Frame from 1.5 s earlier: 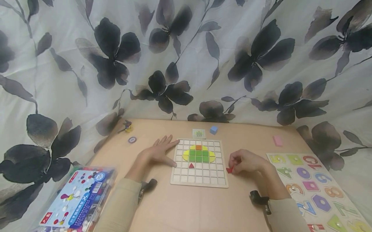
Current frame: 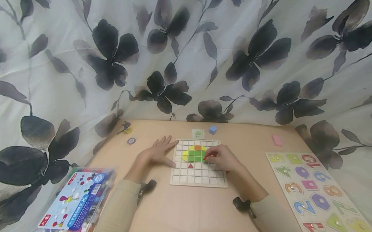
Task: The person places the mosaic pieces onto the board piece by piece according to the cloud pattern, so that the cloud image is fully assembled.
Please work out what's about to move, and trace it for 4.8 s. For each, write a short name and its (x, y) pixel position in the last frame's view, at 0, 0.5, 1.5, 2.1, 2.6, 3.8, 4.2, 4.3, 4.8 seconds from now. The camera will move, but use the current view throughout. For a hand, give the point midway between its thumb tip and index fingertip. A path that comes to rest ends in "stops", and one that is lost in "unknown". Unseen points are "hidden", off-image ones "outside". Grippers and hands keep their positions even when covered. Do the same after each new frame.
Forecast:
red triangle mosaic piece: (206, 157) (199, 163) (198, 167) stops
right hand: (204, 159) (197, 164) (197, 168) (197, 168) (203, 159) (226, 169) (227, 172) stops

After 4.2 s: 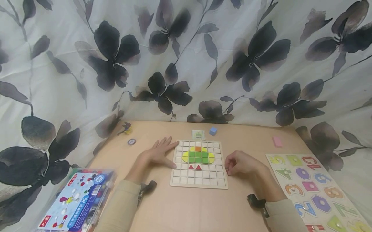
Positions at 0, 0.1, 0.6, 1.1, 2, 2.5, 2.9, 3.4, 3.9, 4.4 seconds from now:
red triangle mosaic piece: (228, 171) (228, 171) (229, 170) (229, 169) (227, 161) (222, 154) (217, 153) (208, 157) (206, 165) hidden
right hand: (228, 173) (228, 174) (229, 176) (228, 172) (227, 164) (222, 155) (218, 153) (207, 159) (204, 167) unknown

